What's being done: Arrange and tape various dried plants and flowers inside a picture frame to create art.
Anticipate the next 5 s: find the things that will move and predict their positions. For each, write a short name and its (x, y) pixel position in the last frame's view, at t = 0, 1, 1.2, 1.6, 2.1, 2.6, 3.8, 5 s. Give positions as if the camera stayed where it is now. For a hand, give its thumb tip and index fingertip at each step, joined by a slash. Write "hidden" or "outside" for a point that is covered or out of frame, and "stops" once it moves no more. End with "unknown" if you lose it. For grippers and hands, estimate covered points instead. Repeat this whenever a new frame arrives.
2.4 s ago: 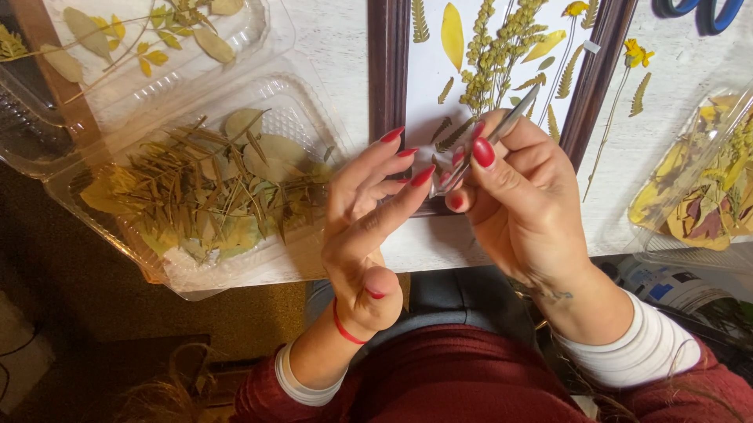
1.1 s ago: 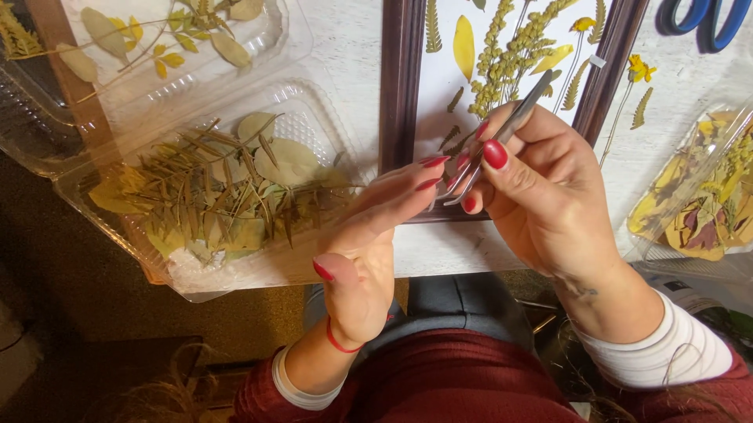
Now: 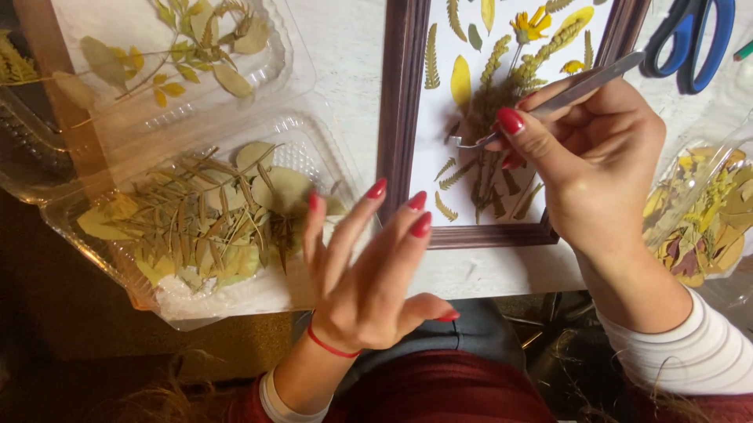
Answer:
metal tweezers: (553, 102) (520, 90) (515, 92) (515, 95) (512, 98) (513, 102) outside (741, 79)
small translucent tape piece: (454, 141) (432, 130) (432, 132) (431, 135) (431, 136) (431, 137) hidden hidden
left hand: (435, 312)/(415, 214) (490, 283)/(463, 173) (494, 279)/(465, 168) (494, 280)/(465, 168) (493, 275)/(464, 164) (494, 268)/(462, 163) (523, 300)/(493, 185) (614, 248)/(650, 185)
right hand: (518, 117)/(532, 105) (484, 107)/(498, 98) (482, 108)/(496, 100) (481, 112)/(494, 104) (478, 115)/(492, 105) (476, 117)/(493, 111) (709, 74)/(740, 64) (715, 100)/outside

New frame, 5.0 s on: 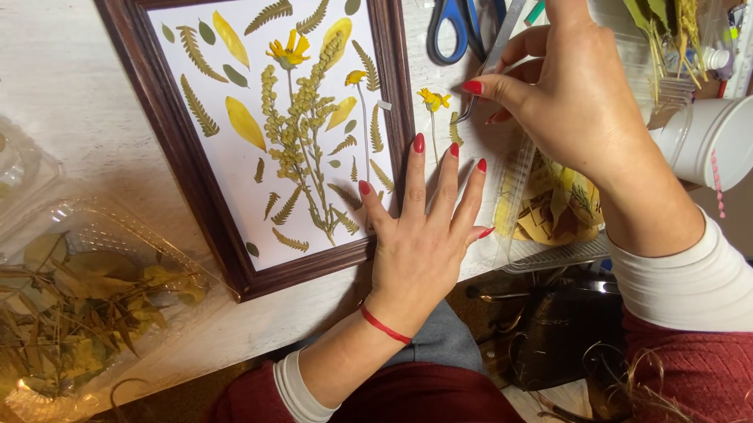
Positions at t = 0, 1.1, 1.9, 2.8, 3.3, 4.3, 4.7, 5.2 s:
metal tweezers: (494, 56) (265, 124) (265, 129) (268, 133) (282, 110) (258, 273) (258, 266) (284, 216)
small dried fern leaf: (455, 129) (244, 201) (249, 196) (255, 191) (261, 198) stops
left hand: (477, 231)/(478, 166) (333, 322)/(279, 256) (355, 300)/(265, 229) (357, 296)/(269, 224) (358, 295)/(265, 224) (343, 404)/(314, 384) (337, 406)/(306, 386) (328, 399)/(302, 378)
right hand: (487, 79)/outside (274, 143)/(245, 61) (268, 151)/(251, 88) (277, 151)/(256, 91) (305, 133)/(293, 67) (269, 287)/(266, 253) (266, 282)/(252, 237) (263, 241)/(259, 211)

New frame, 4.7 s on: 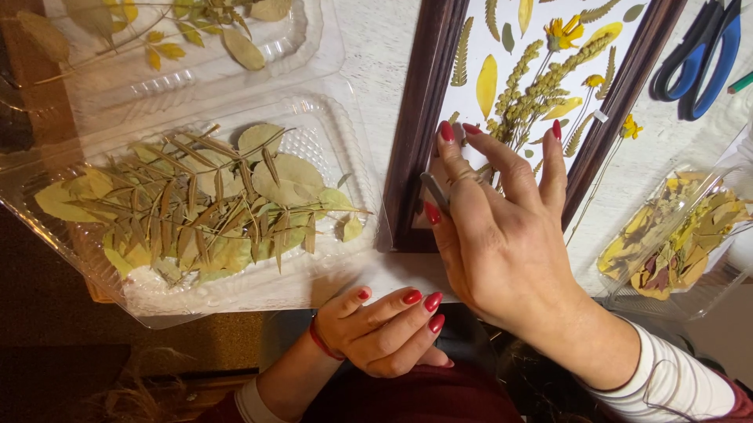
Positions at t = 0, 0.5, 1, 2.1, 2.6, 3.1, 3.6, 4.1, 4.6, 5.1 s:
metal tweezers: (437, 193) (540, 149) (460, 188) hidden hidden outside (710, 32) (691, 30) outside outside
small white tape piece: (600, 115) (600, 115) (600, 115) (600, 115) (600, 115) (600, 115) (600, 115) (611, 117) (676, 151) hidden
left hand: (441, 357)/(428, 327) (439, 348)/(428, 319) (440, 347)/(428, 319) (447, 334)/(432, 291) (447, 326)/(435, 288) (634, 281)/(642, 183) (645, 267)/(632, 157) (651, 271)/(636, 154) (550, 347)/(548, 280) (526, 351)/(523, 291)
right hand: (435, 212)/(446, 160) (507, 166)/(486, 136) (452, 195)/(456, 166) (492, 257)/(501, 253) outside/(728, 143) outside/(749, 54) (688, 66)/(713, 35) (667, 73)/(687, 44) outside (720, 134)/(743, 118)

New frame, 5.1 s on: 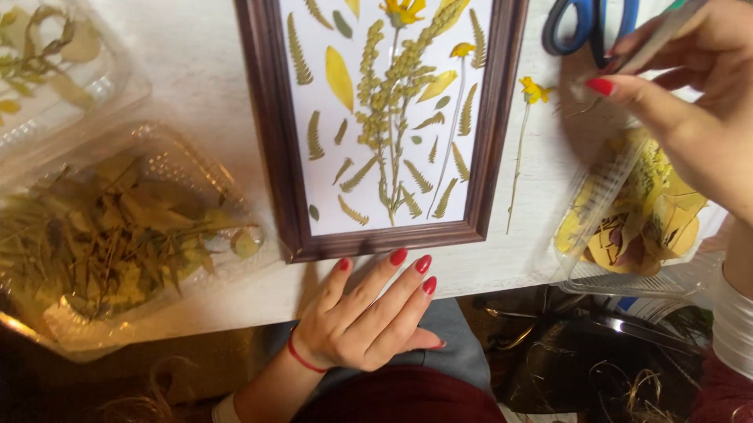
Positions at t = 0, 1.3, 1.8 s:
metal tweezers: (641, 49) (520, 168) (537, 174)
left hand: (441, 341)/(426, 280) (393, 368)/(362, 327) (381, 366)/(355, 322)
right hand: (611, 81)/(626, 60) (488, 193)/(507, 180) (498, 192)/(520, 176)

